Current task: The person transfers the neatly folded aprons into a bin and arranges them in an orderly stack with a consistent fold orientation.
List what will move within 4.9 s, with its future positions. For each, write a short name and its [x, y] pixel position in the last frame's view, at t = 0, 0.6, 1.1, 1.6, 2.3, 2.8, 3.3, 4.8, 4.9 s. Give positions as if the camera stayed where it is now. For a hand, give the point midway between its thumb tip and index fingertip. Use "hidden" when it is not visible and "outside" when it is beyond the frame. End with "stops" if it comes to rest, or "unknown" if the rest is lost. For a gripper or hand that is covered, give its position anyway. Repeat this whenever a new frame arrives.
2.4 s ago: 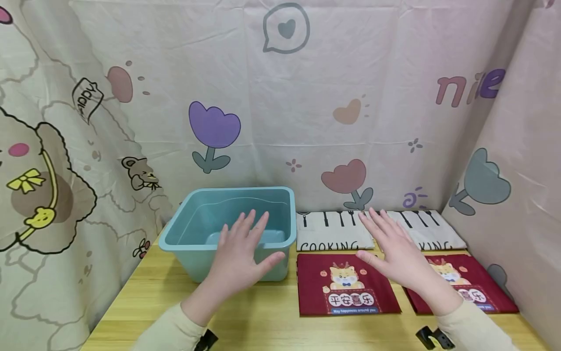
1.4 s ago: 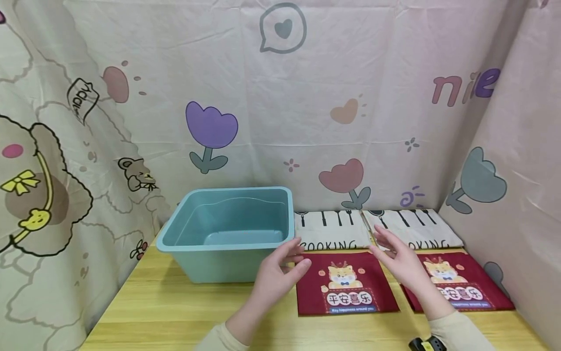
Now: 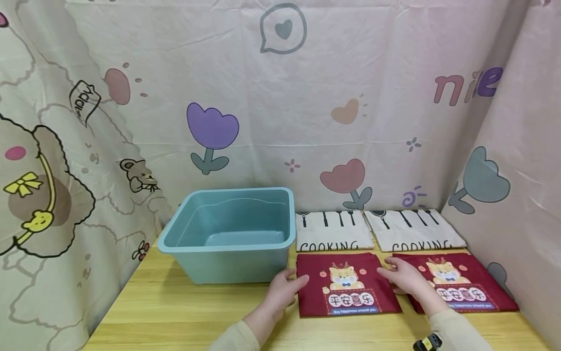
folded red apron with cartoon print: [346, 283] [347, 283] [348, 283] [351, 283] [364, 270] [374, 258] [379, 245] [304, 211] [299, 211]
left hand: [296, 275] [293, 276] [294, 281] [299, 281] [308, 268] [316, 255] [316, 240] [243, 205] [237, 205]
right hand: [379, 268] [380, 270] [382, 270] [385, 268] [399, 254] [413, 241] [422, 225] [348, 195] [342, 196]

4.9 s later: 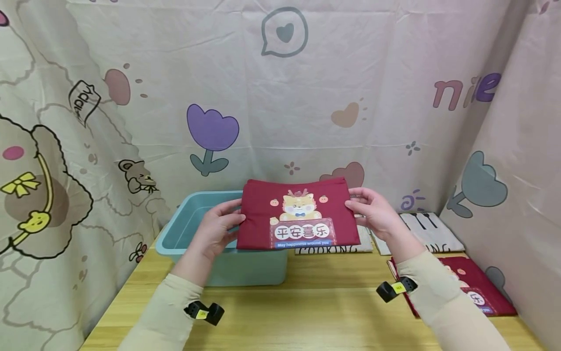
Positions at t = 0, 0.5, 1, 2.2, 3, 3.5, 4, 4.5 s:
folded red apron with cartoon print: [299, 214] [269, 211] [251, 208] [236, 214] [248, 245] stops
left hand: [237, 207] [212, 204] [192, 201] [179, 206] [193, 216] [213, 225] [231, 233] [255, 242]
right hand: [342, 198] [314, 197] [293, 193] [274, 198] [301, 206] [337, 228] [371, 244] [392, 260]

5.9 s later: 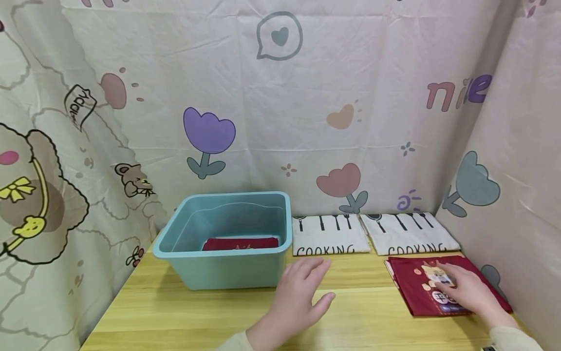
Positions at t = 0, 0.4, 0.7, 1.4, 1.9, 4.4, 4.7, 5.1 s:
folded red apron with cartoon print: [444, 284] [444, 284] [437, 285] [405, 286] [392, 286] stops
left hand: [327, 280] [333, 279] [335, 276] [334, 269] [332, 269] [338, 274] stops
right hand: [435, 279] [434, 287] [426, 288] [393, 288] [380, 288] unknown

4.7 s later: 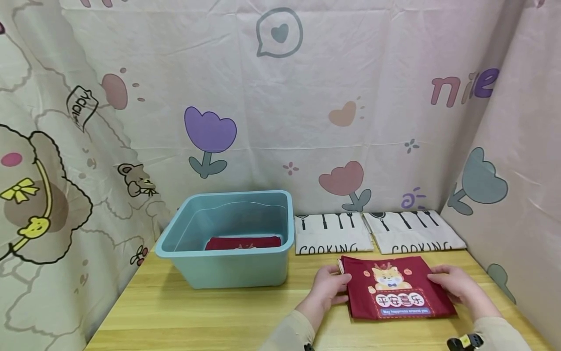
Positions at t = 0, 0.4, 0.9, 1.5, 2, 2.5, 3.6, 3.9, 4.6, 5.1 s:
folded red apron with cartoon print: [394, 287] [393, 286] [392, 277] [395, 256] [396, 245] [388, 231] [331, 220] [310, 222] [266, 224] [246, 220]
left hand: [343, 274] [342, 276] [336, 264] [336, 242] [335, 229] [324, 216] [272, 205] [252, 211] [206, 212] [188, 207]

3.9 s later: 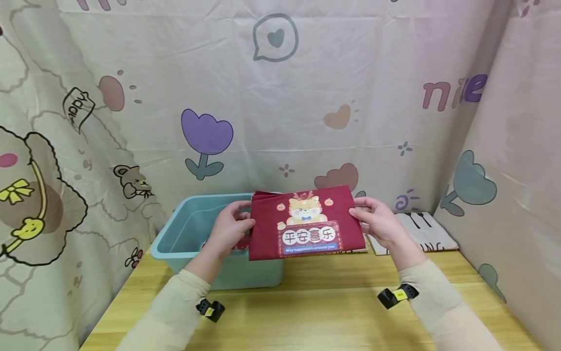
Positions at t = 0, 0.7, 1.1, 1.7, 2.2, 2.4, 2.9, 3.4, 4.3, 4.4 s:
folded red apron with cartoon print: [305, 221] [260, 224] [241, 220] [234, 218] [232, 216] [231, 221] [245, 245] stops
left hand: [248, 212] [202, 213] [184, 208] [176, 208] [177, 206] [174, 210] [183, 215] [204, 224] [230, 239] [234, 242]
right hand: [347, 207] [303, 207] [284, 204] [273, 203] [270, 201] [271, 201] [285, 203] [298, 218] [317, 235] [318, 237]

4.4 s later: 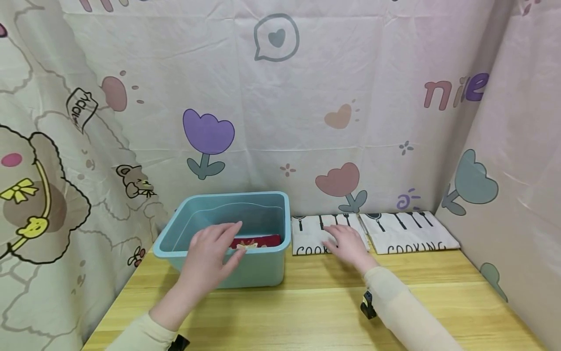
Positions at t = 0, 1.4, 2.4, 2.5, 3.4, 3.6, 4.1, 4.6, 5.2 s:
folded white COOKING apron: [328, 235] [330, 241] [337, 258] [338, 260] [344, 272] stops
left hand: [235, 240] [281, 261] [313, 261] [313, 259] [308, 255] [307, 256] [304, 259] stops
right hand: [320, 236] [329, 258] [338, 279] [340, 281] [346, 284] [358, 267] [379, 261] unknown

